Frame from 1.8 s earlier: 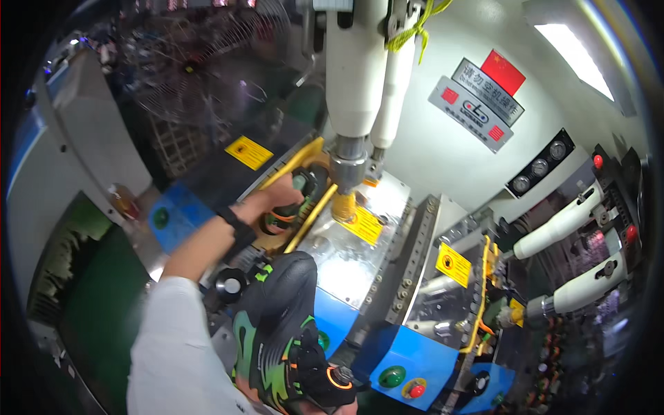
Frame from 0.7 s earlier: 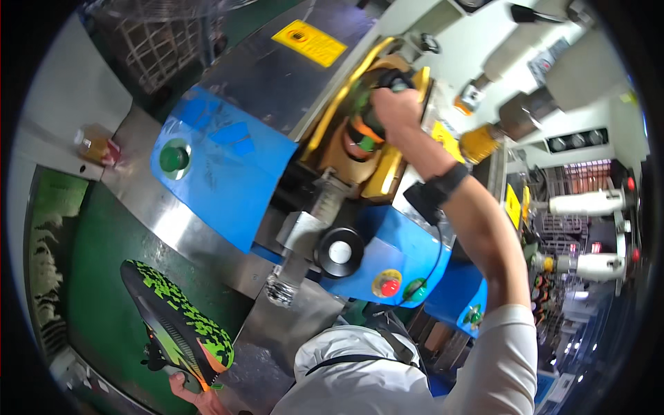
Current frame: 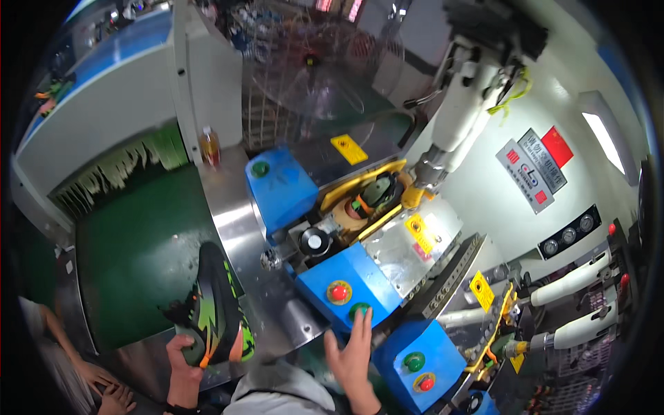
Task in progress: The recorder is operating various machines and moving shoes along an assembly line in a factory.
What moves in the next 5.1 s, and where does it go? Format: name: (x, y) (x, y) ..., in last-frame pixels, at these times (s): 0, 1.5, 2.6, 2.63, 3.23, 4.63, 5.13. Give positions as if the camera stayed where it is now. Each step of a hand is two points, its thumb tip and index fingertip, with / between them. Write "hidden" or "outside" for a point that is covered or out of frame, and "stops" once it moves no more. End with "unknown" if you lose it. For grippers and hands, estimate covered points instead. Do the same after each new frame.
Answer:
black and green sneaker: hidden hidden (110, 167) (110, 167) (187, 309) outside (489, 378)
black and green sneaker: (500, 350) hidden hidden hidden hidden (505, 347) (484, 403)
left hand: (190, 342)/(191, 335) (122, 293)/(111, 294) (130, 296)/(117, 294) (129, 295)/(116, 293) (120, 286)/(116, 289) (486, 336)/(487, 322) outside/(446, 384)
right hand: (327, 342)/(357, 320) (131, 264)/(131, 262) (105, 196)/(106, 187) (104, 197)/(105, 188) (195, 315)/(201, 305) outside (501, 392)/(499, 388)

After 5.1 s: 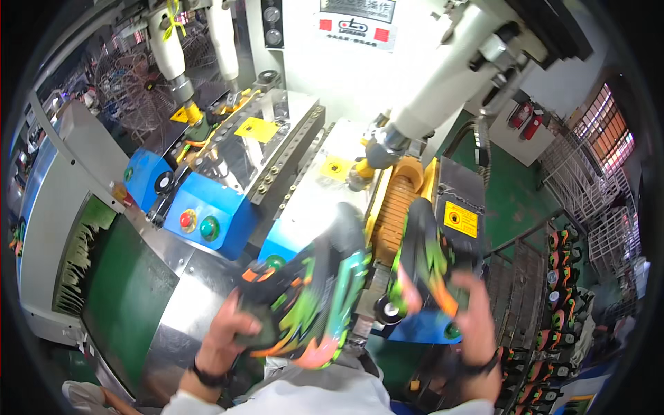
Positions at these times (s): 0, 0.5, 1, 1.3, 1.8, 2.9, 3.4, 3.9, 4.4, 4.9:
black and green sneaker: (197, 135) (197, 135) (197, 135) (197, 135) (197, 135) (197, 135) (197, 135) (197, 135) (197, 135) (209, 149)
black and green sneaker: (425, 259) (403, 212) stops
black and green sneaker: (306, 296) (211, 361) (221, 323) (219, 328) (218, 320) (154, 379) (144, 401) outside outside outside
left hand: (259, 327)/(267, 274) (221, 370)/(220, 360) (198, 340)/(201, 320) (199, 338)/(205, 321) (199, 333)/(205, 314) (161, 386)/(143, 380) (188, 345)/(191, 329) (213, 379)/(217, 362) (172, 325)/(156, 304) (204, 155)/(194, 136)
right hand: (457, 276)/(454, 270) (406, 207)/(417, 202) (388, 243)/(404, 223) (357, 295)/(360, 282) (268, 259)/(278, 236) (178, 353)/(175, 342) (62, 357)/(54, 344) outside (201, 402)/(191, 393) (242, 340)/(244, 331)

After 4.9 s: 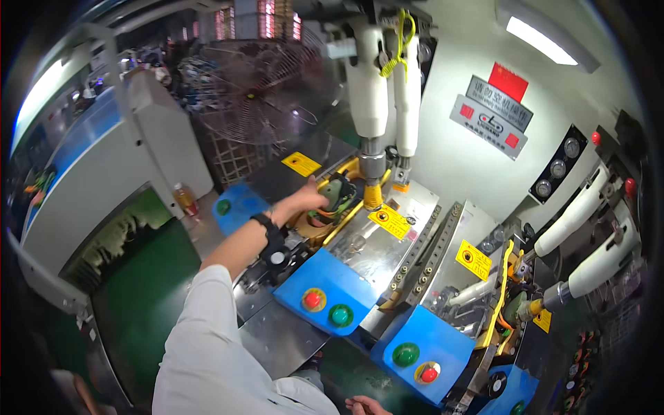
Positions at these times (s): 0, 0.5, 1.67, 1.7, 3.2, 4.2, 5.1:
black and green sneaker: (334, 197) (310, 183) (157, 408) (153, 405) hidden (166, 413) (166, 413)
black and green sneaker: hidden hidden hidden hidden (155, 235) (145, 351) (261, 329)
left hand: (326, 201)/(313, 174) (284, 190)/(300, 165) outside/(148, 414) outside/(143, 413) (152, 324)/(144, 319) (129, 340)/(157, 325) (231, 348)/(260, 329)
right hand: (358, 405)/(359, 396) (343, 373)/(345, 367) (210, 389)/(208, 383) (204, 387)/(202, 381) (148, 240)/(154, 224) (185, 344)/(195, 311) (286, 382)/(305, 350)

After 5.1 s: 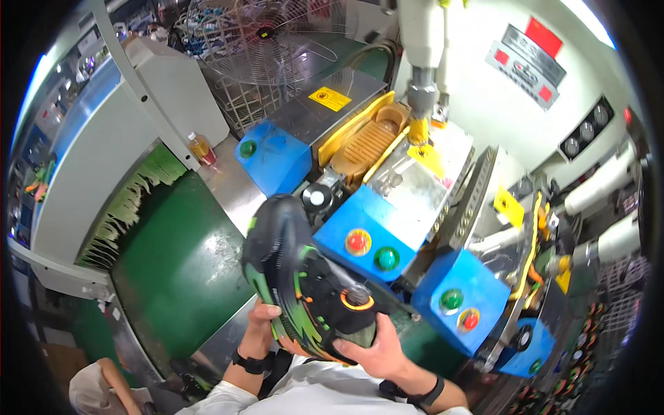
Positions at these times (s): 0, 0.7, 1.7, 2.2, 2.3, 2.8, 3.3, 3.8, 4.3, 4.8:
black and green sneaker: (542, 270) (542, 270) (542, 270) (542, 270) (542, 270) (542, 270) (542, 270) (525, 262) (541, 291) (335, 326)
black and green sneaker: (306, 285) (370, 134) (366, 128) stops
left hand: (272, 310)/(300, 283) (296, 292)/(292, 280) (291, 289)/(288, 280) (301, 329)/(299, 326) (293, 342)/(291, 338) (284, 341)/(267, 325) (292, 328)/(290, 314) (320, 336)/(321, 325) (329, 344)/(332, 328) (307, 302)/(347, 294)
right hand: (336, 342)/(352, 303) (385, 122)/(385, 123) (358, 196)/(375, 160) (347, 325)/(354, 305) (333, 348)/(335, 329) (305, 357)/(302, 340) (347, 337)/(348, 321) (524, 264)/(533, 268) (555, 303)/(553, 298) (357, 383)/(377, 350)

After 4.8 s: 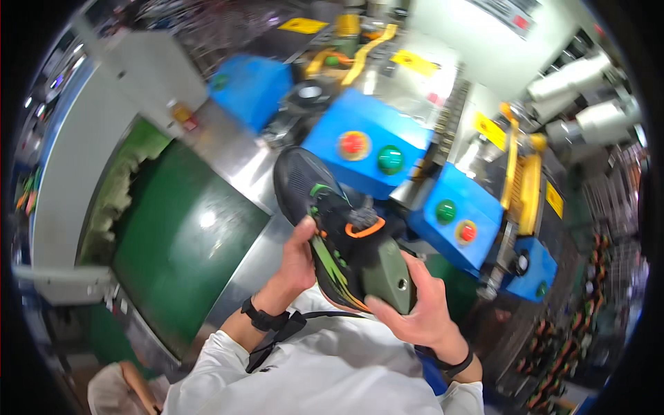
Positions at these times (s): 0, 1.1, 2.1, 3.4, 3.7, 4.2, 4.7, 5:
black and green sneaker: (340, 233) (216, 315) (232, 273) (232, 277) (227, 300) (229, 333) (227, 346) (218, 335)
left hand: (306, 215)/(348, 208) (191, 318)/(209, 284) (173, 294)/(198, 251) (190, 295)/(208, 276) (201, 311)/(215, 296) (239, 335)/(226, 347) (226, 360)/(202, 359) (230, 301)/(208, 290)
right hand: (375, 305)/(391, 260) (277, 373)/(251, 328) (278, 345)/(270, 279) (273, 305)/(255, 256) (238, 318)/(226, 292) (269, 344)/(257, 335) (289, 278)/(289, 272) (275, 295)/(272, 289)

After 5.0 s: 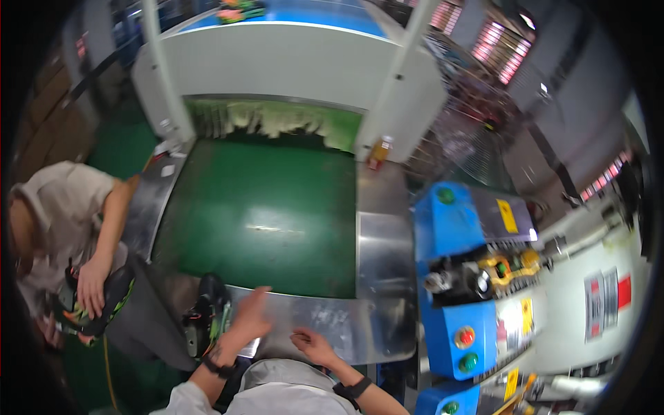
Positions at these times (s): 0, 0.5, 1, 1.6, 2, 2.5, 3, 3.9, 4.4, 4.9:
black and green sneaker: (505, 269) (505, 269) (505, 269) (505, 269) (505, 269) (505, 269) (505, 275) (320, 259) (367, 311) (429, 289)
black and green sneaker: hidden hidden hidden (303, 208) (304, 298) (381, 354) (448, 347) (495, 275) (496, 275) (502, 267)
left hand: (269, 314)/(264, 288) (276, 217)/(268, 200) (257, 213)/(253, 200) (259, 204)/(253, 191) (302, 265)/(319, 290) (378, 361)/(384, 337) (505, 276)/(510, 260) (285, 263)/(286, 258) (336, 328)/(345, 302) (425, 291)/(427, 273)
right hand: (293, 341)/(293, 333) (323, 280)/(325, 279) (325, 135)/(331, 128) (303, 208)/(311, 201) (332, 319)/(350, 277) (377, 405)/(400, 388) (437, 399)/(444, 389) (504, 268)/(509, 276) (506, 264)/(508, 276) (443, 261)/(458, 250)

